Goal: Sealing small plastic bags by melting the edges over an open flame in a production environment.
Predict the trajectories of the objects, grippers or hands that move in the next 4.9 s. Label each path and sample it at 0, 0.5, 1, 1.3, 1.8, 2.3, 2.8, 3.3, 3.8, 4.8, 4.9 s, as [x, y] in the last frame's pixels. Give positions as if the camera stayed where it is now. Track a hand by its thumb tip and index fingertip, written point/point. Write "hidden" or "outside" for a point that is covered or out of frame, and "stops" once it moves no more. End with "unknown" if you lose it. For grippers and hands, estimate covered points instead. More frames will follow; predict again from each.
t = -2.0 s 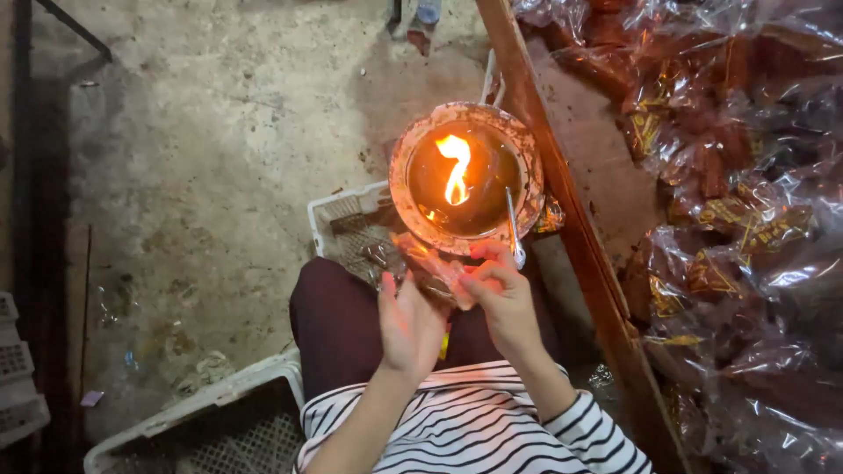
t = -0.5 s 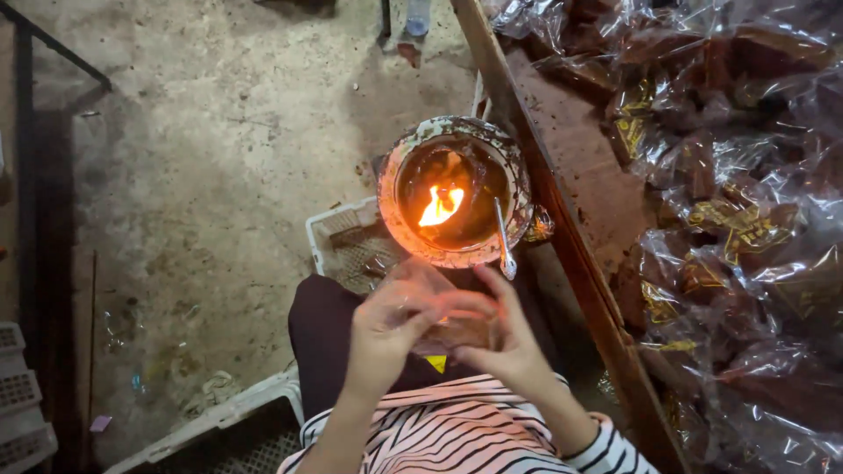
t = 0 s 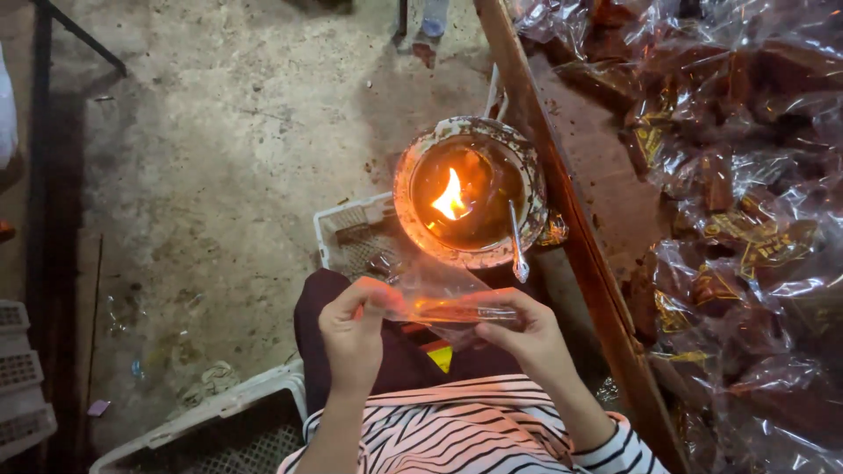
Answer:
small clear bag of brown contents: [441, 307] [434, 298] [469, 305] [501, 332] [479, 362] [473, 258] [470, 270] [426, 311] [430, 343] hidden hidden
small clear bag of brown contents: hidden hidden hidden hidden hidden hidden hidden hidden hidden [481, 286] [476, 302]
left hand: [378, 295]/[399, 308] [465, 338]/[409, 305] [440, 322]/[417, 321] [473, 398]/[484, 358] [491, 367]/[505, 383] outside [458, 337]/[505, 349] [408, 336]/[407, 279] [389, 338]/[421, 311] [493, 341]/[480, 303] [473, 320]/[468, 323]
right hand: [477, 327]/[473, 302] [488, 301]/[487, 311] [493, 324]/[511, 323] [515, 298]/[539, 299] [490, 371]/[475, 340] [468, 244]/[466, 247] [471, 256]/[470, 263] [458, 319]/[464, 338] [532, 269]/[537, 257] [521, 322]/[529, 276] [495, 333]/[506, 306]

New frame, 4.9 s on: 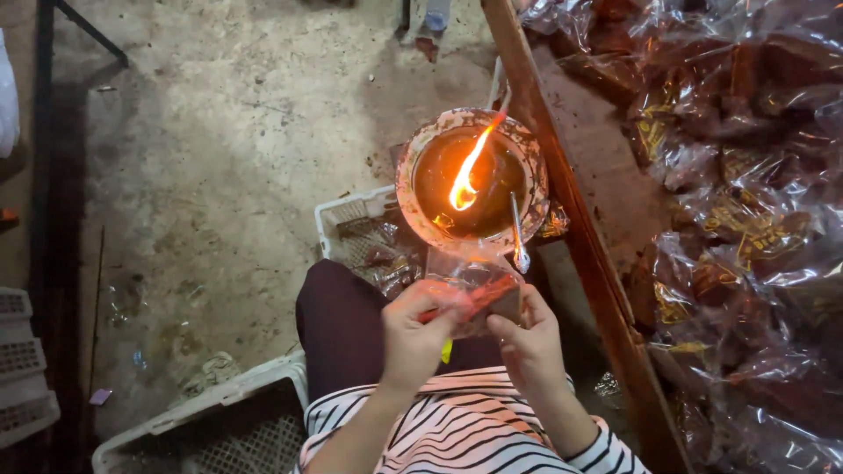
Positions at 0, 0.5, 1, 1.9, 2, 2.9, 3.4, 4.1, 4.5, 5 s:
small clear bag of brown contents: [474, 290] [462, 358] [480, 295] [448, 310] [448, 318] [482, 313] [478, 301] [480, 374] [471, 261] [467, 259]
left hand: [471, 307]/[466, 309] [432, 324]/[424, 289] [318, 301]/[329, 315] [421, 326]/[426, 329] [415, 329]/[411, 336] [432, 329]/[430, 340] [440, 317]/[431, 296] [488, 393]/[486, 391] [519, 433]/[524, 438] [468, 318]/[494, 317]
right hand: [493, 320]/[504, 294] [459, 332]/[447, 350] [494, 317]/[503, 309] [512, 303]/[506, 305] [499, 319]/[500, 303] [525, 329]/[542, 331] [533, 293]/[564, 303] [477, 387]/[471, 361] [474, 245]/[466, 249] [466, 224]/[471, 240]

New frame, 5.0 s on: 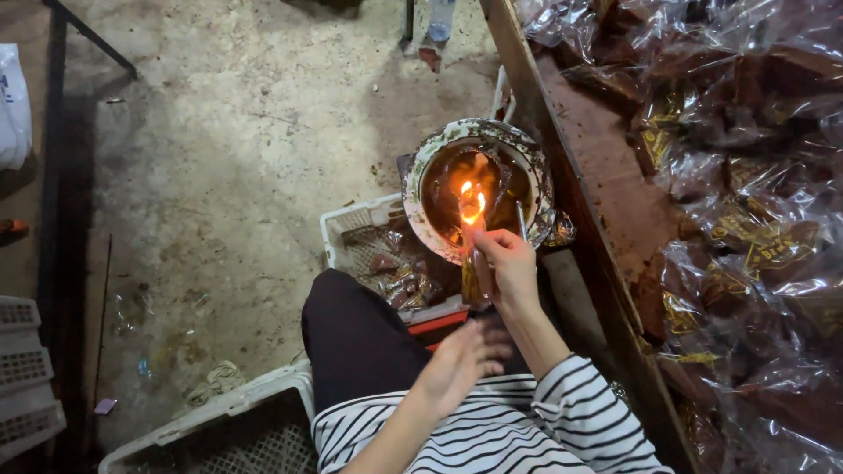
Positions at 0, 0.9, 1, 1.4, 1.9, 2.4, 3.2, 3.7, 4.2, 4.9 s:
small clear bag of brown contents: [474, 267] [442, 348] [429, 335] hidden hidden hidden hidden hidden hidden hidden
small clear bag of brown contents: hidden hidden hidden [685, 156] [678, 161] [710, 236] [440, 328] [441, 327] [460, 318] [474, 303]
left hand: [475, 327]/[501, 325] [402, 336]/[436, 323] [392, 328]/[426, 315] [387, 319]/[404, 308] [410, 345]/[430, 328] [453, 422]/[450, 353] [394, 315]/[383, 327] [379, 312]/[356, 281] [454, 338]/[418, 280] [462, 299]/[449, 320]
right hand: [473, 233]/[478, 248] [579, 236]/[582, 235] [653, 181]/[653, 174] [608, 148]/[647, 139] [603, 164]/[636, 152] [677, 248]/[707, 224] [494, 333]/[507, 336] [497, 323]/[499, 324] [504, 323]/[511, 298] [492, 324]/[498, 305]

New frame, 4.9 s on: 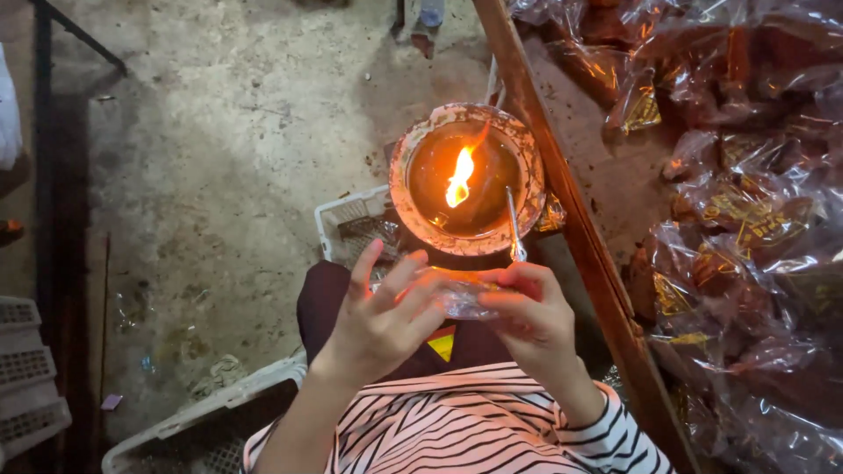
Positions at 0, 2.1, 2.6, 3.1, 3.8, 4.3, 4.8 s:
small clear bag of brown contents: [458, 292] [475, 249] [473, 254] [485, 268] [438, 341] hidden hidden
small clear bag of brown contents: [639, 107] [639, 107] [639, 107] [639, 107] [639, 107] [645, 110] [515, 265]
right hand: [478, 312]/[483, 294] [473, 215]/[473, 232] [477, 214]/[475, 229] [492, 232]/[489, 248] [453, 307]/[467, 307] [616, 120]/[665, 83] [535, 282]/[484, 273]

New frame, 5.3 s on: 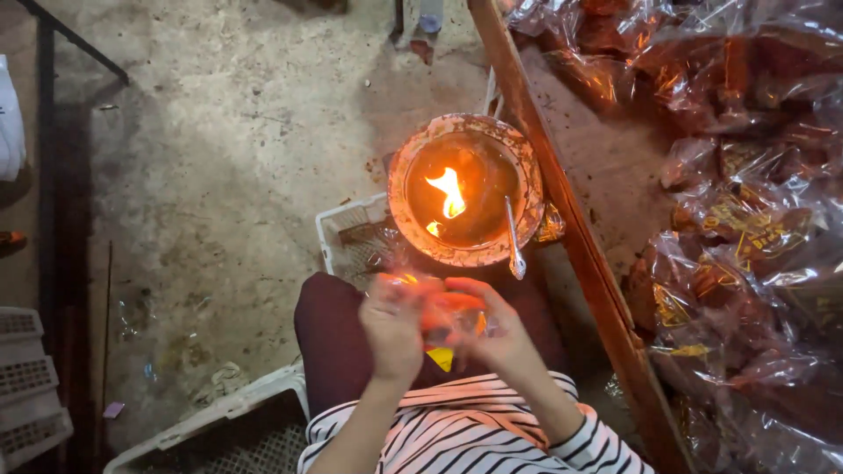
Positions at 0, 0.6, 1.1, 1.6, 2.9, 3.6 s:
small clear bag of brown contents: [445, 311] [447, 301] [441, 302] [449, 293] [467, 362] [469, 266]
left hand: [433, 283]/[413, 300] [411, 301]/[393, 317] [421, 333]/[374, 243] [458, 308]/[440, 271] [481, 393]/[472, 399] [493, 386]/[497, 380]
right hand: [442, 345]/[449, 287] [519, 286]/[481, 318] [504, 297]/[496, 311] [507, 281]/[486, 305] [462, 344]/[460, 335] [465, 234]/[458, 257]

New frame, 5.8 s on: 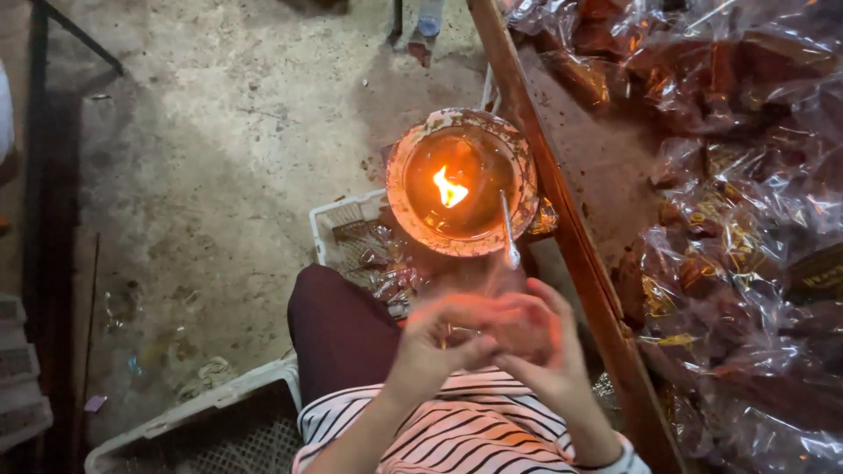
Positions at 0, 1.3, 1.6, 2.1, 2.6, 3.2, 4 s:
small clear bag of brown contents: [507, 323] [465, 284] [474, 287] [464, 330] [473, 248] [468, 251] [459, 315]
left hand: [492, 343]/[489, 313] [440, 282]/[417, 298] [431, 300]/[384, 308] [481, 355]/[481, 354] [506, 409]/[502, 412] [491, 358]/[495, 369] [428, 309]/[439, 289]
right hand: [495, 358]/[530, 285] [501, 286]/[501, 281] [506, 295]/[522, 298] [463, 349]/[444, 310] [470, 235]/[465, 243] [458, 213]/[461, 239] [508, 279]/[517, 264]

